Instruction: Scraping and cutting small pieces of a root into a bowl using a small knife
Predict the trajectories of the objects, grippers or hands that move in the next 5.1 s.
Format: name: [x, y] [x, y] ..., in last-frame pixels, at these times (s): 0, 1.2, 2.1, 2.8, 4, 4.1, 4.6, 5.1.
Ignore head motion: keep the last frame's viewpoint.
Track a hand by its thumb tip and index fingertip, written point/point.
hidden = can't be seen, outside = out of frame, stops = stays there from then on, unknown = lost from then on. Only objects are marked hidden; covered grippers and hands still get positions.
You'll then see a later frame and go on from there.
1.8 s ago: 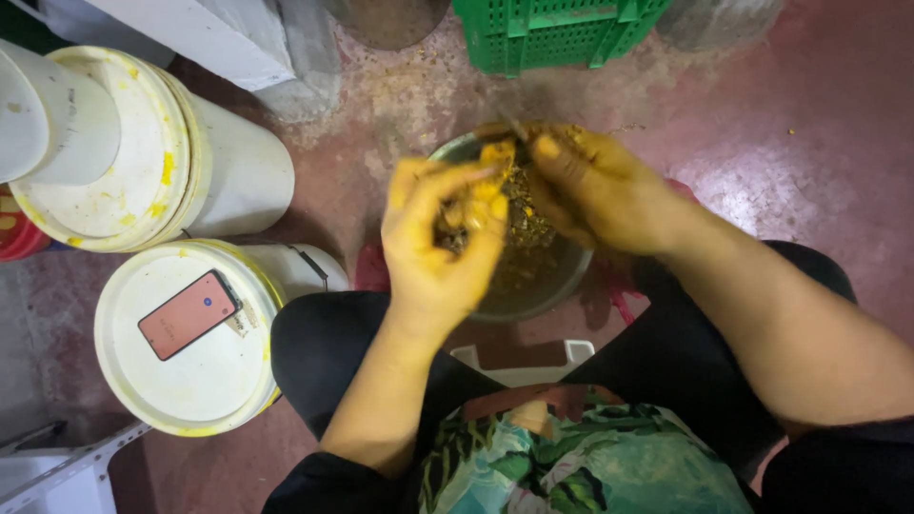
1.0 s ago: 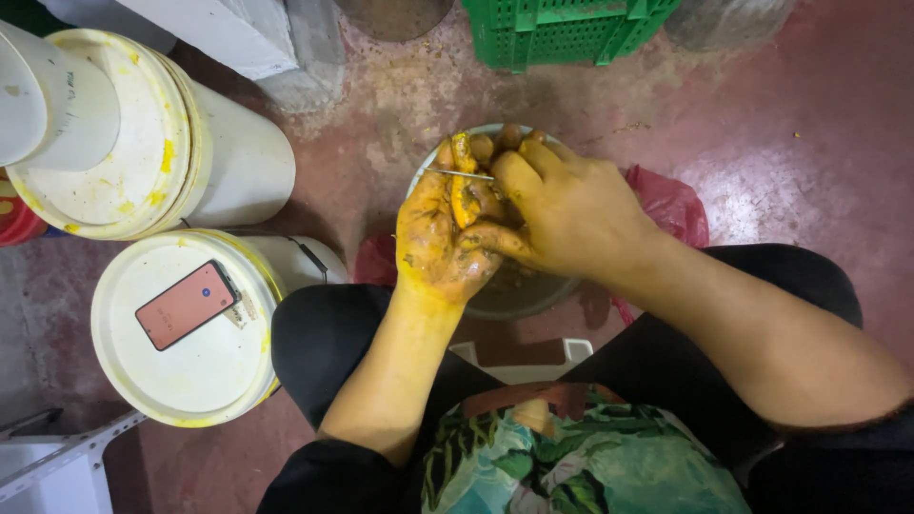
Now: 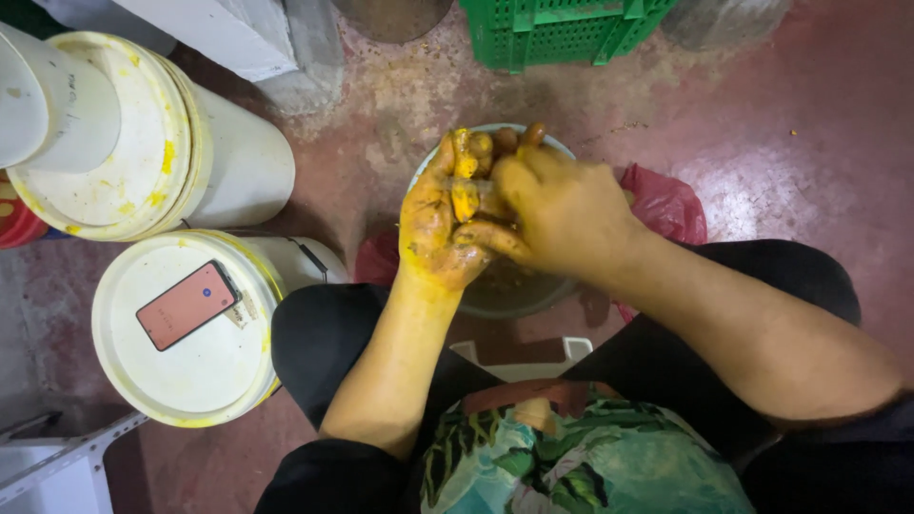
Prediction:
small knife: [477, 184] [465, 216] [474, 164] [479, 164] [509, 141] [521, 130] [483, 164] [487, 172]
peeled yellow turmeric root: [463, 177] [462, 174] [467, 200] [476, 202] [482, 194] [474, 179] [473, 192] [475, 182]
left hand: [455, 127]/[483, 141] [458, 130]/[490, 138] [457, 166]/[488, 175] [466, 171]/[479, 190] [490, 157]/[487, 166] [466, 144]/[478, 171] [465, 158]/[472, 153] [466, 140]/[483, 149]
right hand: [466, 229]/[509, 187] [473, 229]/[504, 208] [495, 187]/[481, 119] [501, 184]/[477, 116] [524, 156]/[493, 120] [531, 150]/[517, 122] [486, 204]/[518, 157] [484, 199]/[508, 161]

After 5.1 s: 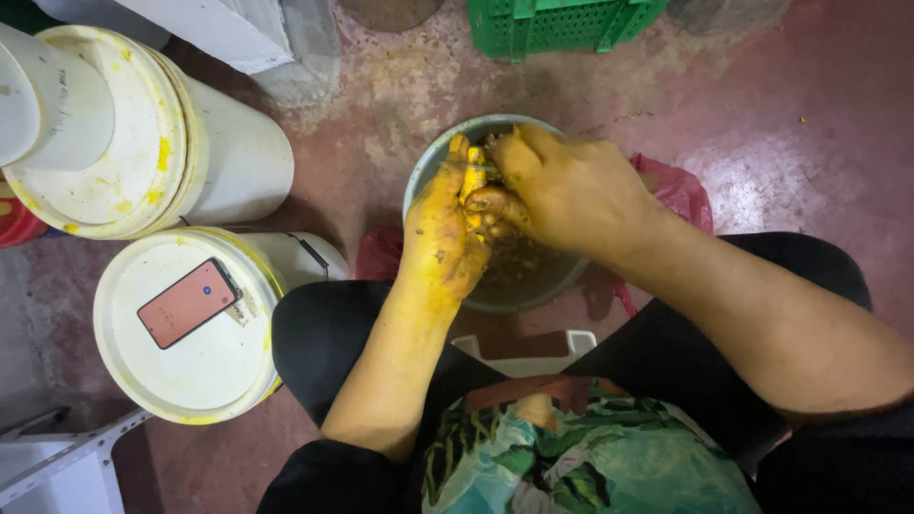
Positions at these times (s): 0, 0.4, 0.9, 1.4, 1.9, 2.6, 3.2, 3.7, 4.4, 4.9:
small knife: [484, 168] [478, 194] [496, 155] [484, 180] [482, 197] [491, 212] [489, 207] [492, 223] [496, 225] [566, 185]
left hand: [463, 136]/[480, 144] [463, 142]/[475, 159] [463, 130]/[473, 155] [460, 129]/[467, 151] [448, 128]/[464, 157] [463, 125]/[471, 163] [453, 122]/[463, 147] [457, 133]/[462, 160] [476, 149]/[534, 137] [515, 205]/[503, 212]
right hand: [482, 197]/[506, 157] [493, 208]/[504, 181] [491, 202]/[524, 151] [492, 207]/[515, 177] [487, 220]/[514, 185] [475, 231]/[520, 243] [473, 228]/[499, 225] [468, 255]/[510, 250] [484, 266]/[508, 268] [547, 226]/[591, 207]

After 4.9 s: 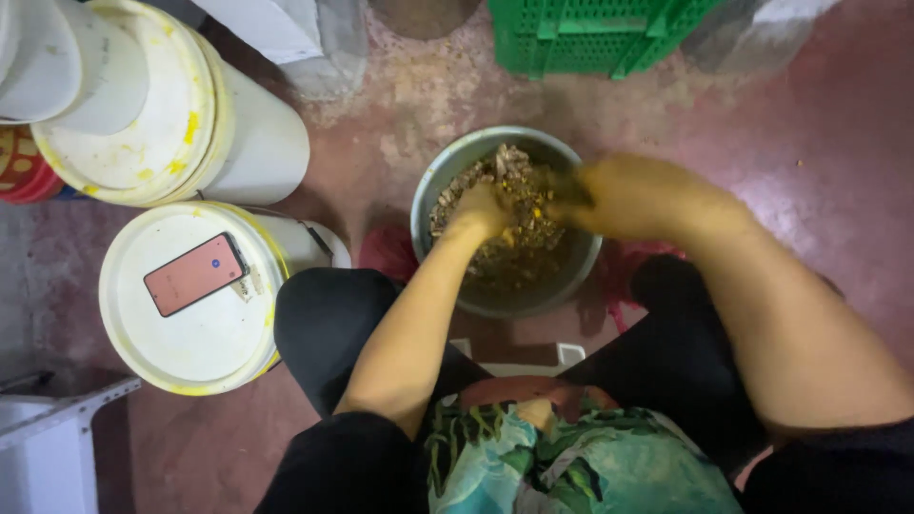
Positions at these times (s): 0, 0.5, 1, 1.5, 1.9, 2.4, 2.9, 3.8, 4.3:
small knife: [570, 188] [584, 198] [588, 207] [583, 195] [569, 149] [555, 125] [557, 148] [506, 160] [507, 155]
curved brown-skinned turmeric root: hidden hidden hidden hidden hidden [545, 125] [509, 162] [495, 145] [484, 154]
left hand: [518, 210]/[506, 215] [497, 152]/[495, 145] [491, 249]/[490, 233] [480, 212]/[489, 206] [545, 128]/[557, 94] [539, 135]/[551, 104] [512, 147]/[531, 102] [438, 112]/[519, 114] [427, 115]/[495, 124]
right hand: [549, 224]/[592, 212] [567, 219]/[595, 206] [573, 220]/[598, 207] [566, 217]/[584, 209] [543, 171]/[583, 154] [545, 136]/[553, 158] [545, 158]/[572, 165] [517, 214]/[532, 226] [516, 176]/[533, 166]

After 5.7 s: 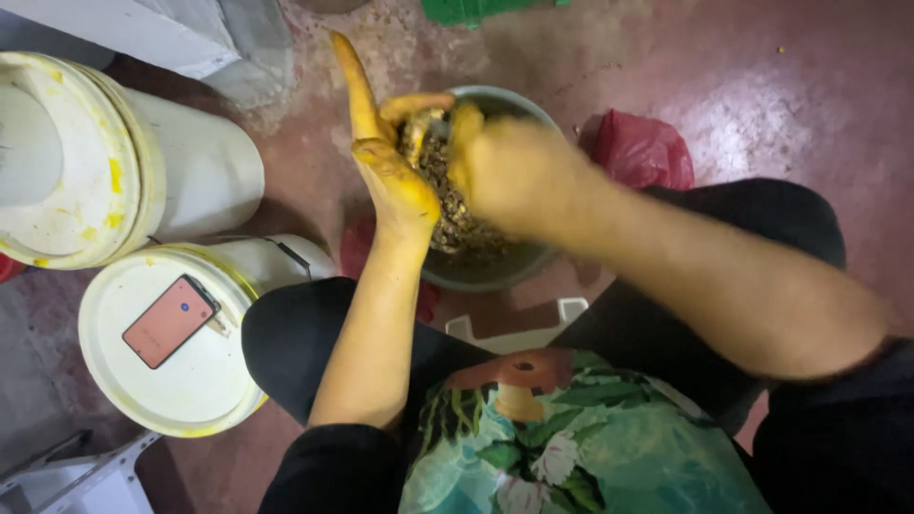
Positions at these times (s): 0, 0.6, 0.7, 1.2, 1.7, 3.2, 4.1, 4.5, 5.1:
small knife: [443, 130] [417, 173] [425, 161] [470, 94] [495, 48] [447, 97] [430, 117] [437, 84] [419, 108]
curved brown-skinned turmeric root: [416, 134] [412, 137] [412, 137] [409, 125] [428, 123] [432, 93] [426, 100] [436, 98] [426, 99]
left hand: [364, 161]/[337, 44] [330, 154]/[333, 55] [326, 150]/[330, 54] [381, 110]/[348, 55] [463, 133]/[431, 82] [429, 124]/[438, 89] [426, 135]/[445, 122] [437, 141]/[439, 105] [427, 135]/[434, 111]
right hand: [465, 161]/[467, 124] [445, 198]/[448, 178] [457, 165]/[456, 114] [454, 111]/[473, 117] [446, 90]/[455, 85] [447, 123]/[436, 23] [453, 127]/[445, 39] [447, 100]/[444, 60] [439, 122]/[438, 45]

